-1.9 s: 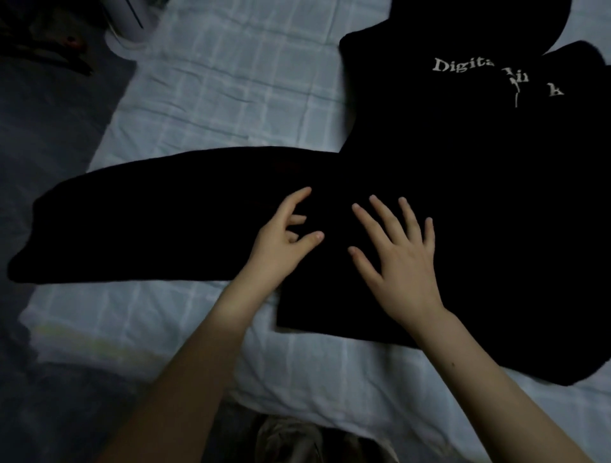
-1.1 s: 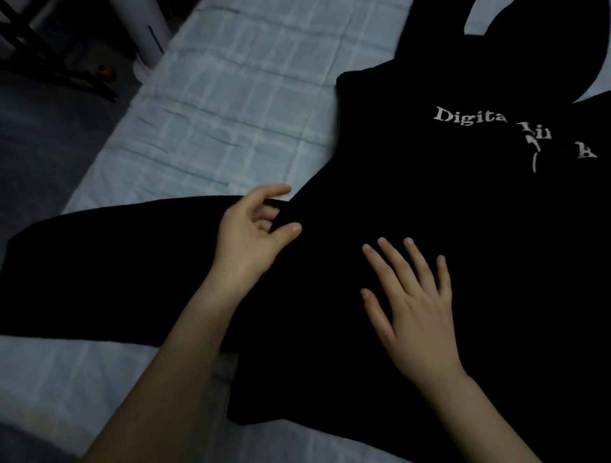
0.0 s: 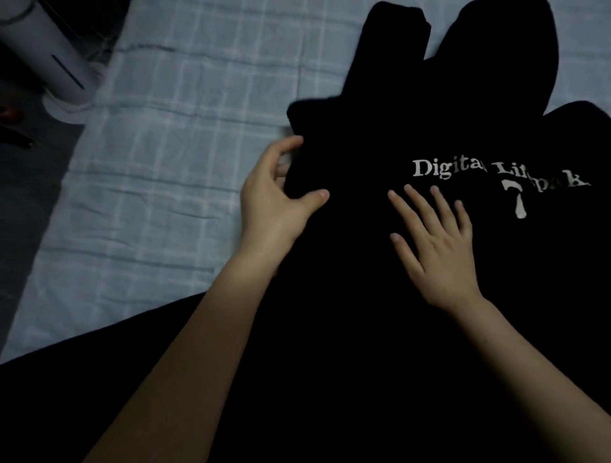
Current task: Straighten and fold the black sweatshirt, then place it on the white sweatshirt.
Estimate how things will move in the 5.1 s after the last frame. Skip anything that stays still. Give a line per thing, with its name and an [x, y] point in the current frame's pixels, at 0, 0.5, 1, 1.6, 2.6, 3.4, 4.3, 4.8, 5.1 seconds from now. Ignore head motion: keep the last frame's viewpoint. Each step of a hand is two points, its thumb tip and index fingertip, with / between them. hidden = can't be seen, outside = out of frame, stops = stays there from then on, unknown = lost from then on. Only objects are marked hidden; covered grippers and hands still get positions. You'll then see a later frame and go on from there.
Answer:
black hooded sweatshirt: [458, 296] [453, 250] [447, 237] [434, 212] [310, 170] [282, 166] [231, 163] [248, 160] [262, 171]
left hand: [328, 200]/[304, 150] [299, 159]/[271, 118] [285, 146]/[271, 136] [307, 110]/[318, 103] [142, 89]/[115, 47] [70, 128]/[59, 135] [39, 183]/[9, 167] [30, 194]/outside [63, 193]/[51, 193]
right hand: [397, 232]/[397, 192] [340, 177]/[342, 140] [348, 192]/[349, 164] [327, 152]/[333, 118] [229, 156]/[227, 125] [146, 153]/[142, 125] [129, 187]/[122, 157] [103, 161]/[97, 129] [130, 186]/[123, 154]

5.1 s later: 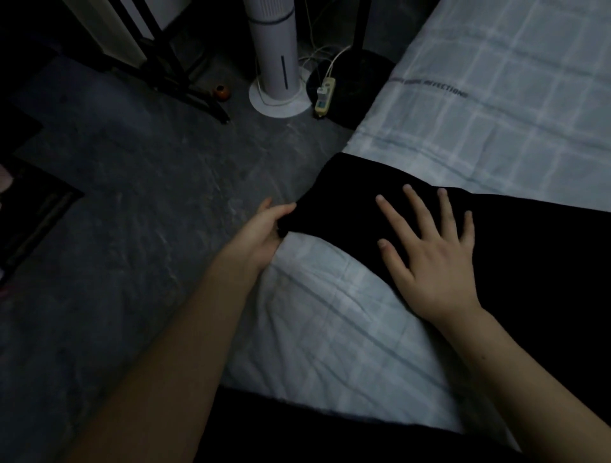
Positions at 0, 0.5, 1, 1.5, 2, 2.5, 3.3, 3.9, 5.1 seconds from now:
black hooded sweatshirt: [544, 282] outside hidden outside outside outside outside outside outside
left hand: [296, 209]/[275, 198] [377, 156]/[360, 61] unknown
right hand: [384, 240]/[385, 199] [442, 183]/[464, 117] unknown

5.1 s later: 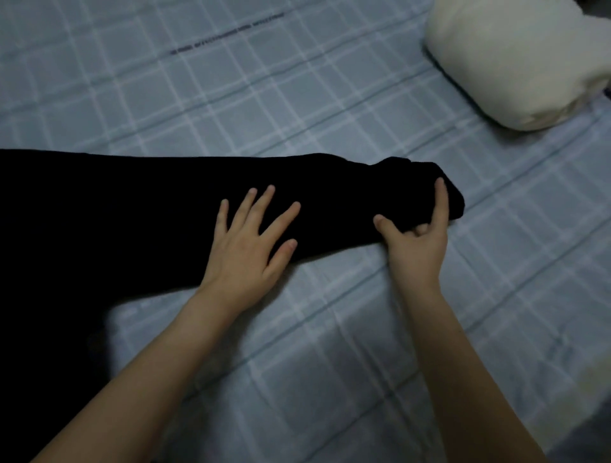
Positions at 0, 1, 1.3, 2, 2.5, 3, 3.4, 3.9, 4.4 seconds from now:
black hooded sweatshirt: [67, 239] [139, 229] [114, 235] outside outside outside outside outside outside
left hand: [291, 238]/[293, 202] [365, 216]/[367, 181] [340, 222]/[339, 191] outside outside outside outside outside outside
right hand: [379, 214]/[440, 175] [422, 220]/[465, 191] [410, 218]/[439, 187] [92, 242]/[107, 175] outside outside outside outside outside

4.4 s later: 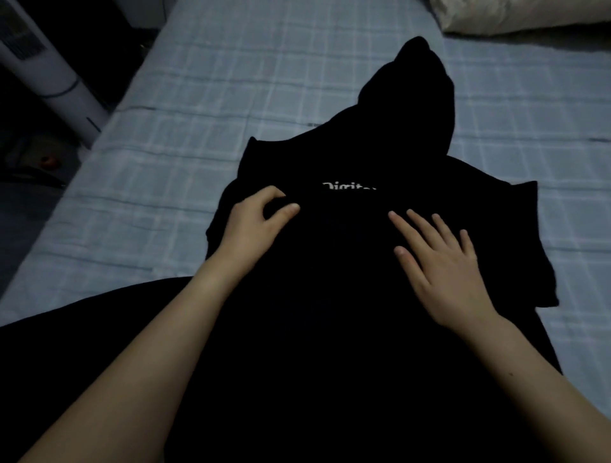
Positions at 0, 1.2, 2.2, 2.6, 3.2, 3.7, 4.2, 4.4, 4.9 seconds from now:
black hooded sweatshirt: [353, 282] [364, 269] [365, 229] [370, 259] [376, 257] [377, 299] [388, 310] [393, 309] [401, 317]
left hand: [296, 205]/[292, 203] [362, 220]/[364, 207] [343, 103]/[354, 87] [311, 195]/[326, 172] [354, 136]/[362, 117] [337, 224]/[348, 203] [376, 166]/[392, 146] [372, 173]/[389, 147] [403, 201]/[406, 173]
right hand: [403, 246]/[395, 210] [413, 232]/[407, 205] [434, 122]/[449, 79] [442, 222]/[443, 165] [458, 144]/[457, 118] [486, 251]/[478, 239] [504, 178]/[473, 179] [506, 175]/[507, 146] [520, 225]/[522, 186]

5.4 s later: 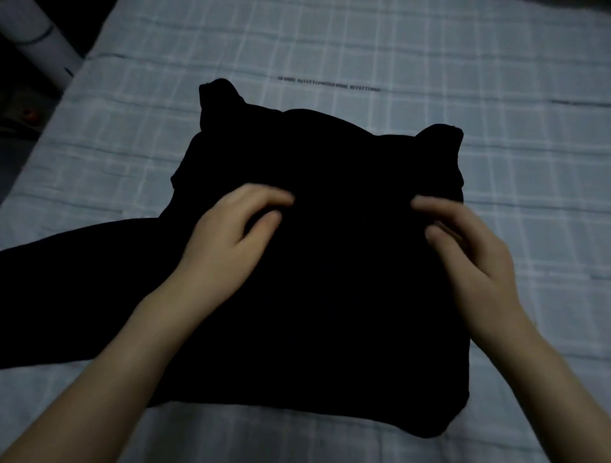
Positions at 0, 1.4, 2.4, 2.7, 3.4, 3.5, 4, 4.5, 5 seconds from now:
black hooded sweatshirt: [325, 258] [327, 234] [320, 244] [320, 244] [320, 244] [320, 244] [311, 248] [308, 253] [313, 241]
left hand: [275, 212]/[296, 198] [318, 89]/[314, 79] [320, 232]/[324, 200] [321, 232]/[325, 200] [254, 432]/[239, 395] [250, 427]/[223, 389] [249, 413]/[220, 379] [233, 392]/[202, 358] [217, 279]/[165, 220]
right hand: [430, 229]/[410, 210] [377, 103]/[378, 98] [341, 245]/[346, 210] [341, 245]/[347, 211] [329, 433]/[343, 394] [334, 428]/[361, 389] [345, 406]/[377, 381] [374, 397]/[419, 378] [408, 286]/[484, 250]

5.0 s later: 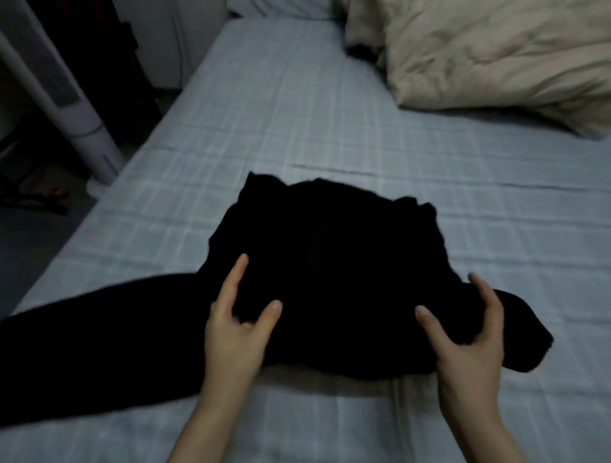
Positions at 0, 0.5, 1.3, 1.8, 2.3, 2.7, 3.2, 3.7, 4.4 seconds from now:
black hooded sweatshirt: [339, 282] [354, 225] [339, 222] [338, 218] [339, 212] stops
left hand: [277, 302]/[247, 255] [313, 163]/[297, 135] [313, 187]/[315, 177] [293, 195]/[295, 184] [323, 225]/[324, 205] [291, 226]/[290, 208] [256, 218]/[248, 201] [242, 229]/[235, 211] [307, 202]/[305, 185]
right hand: [421, 306]/[471, 273] [402, 176]/[433, 157] [369, 196]/[369, 184] [390, 203]/[386, 194] [356, 223]/[353, 204] [387, 234]/[387, 215] [361, 239]/[363, 209] [309, 242]/[315, 206] [358, 201]/[359, 186]

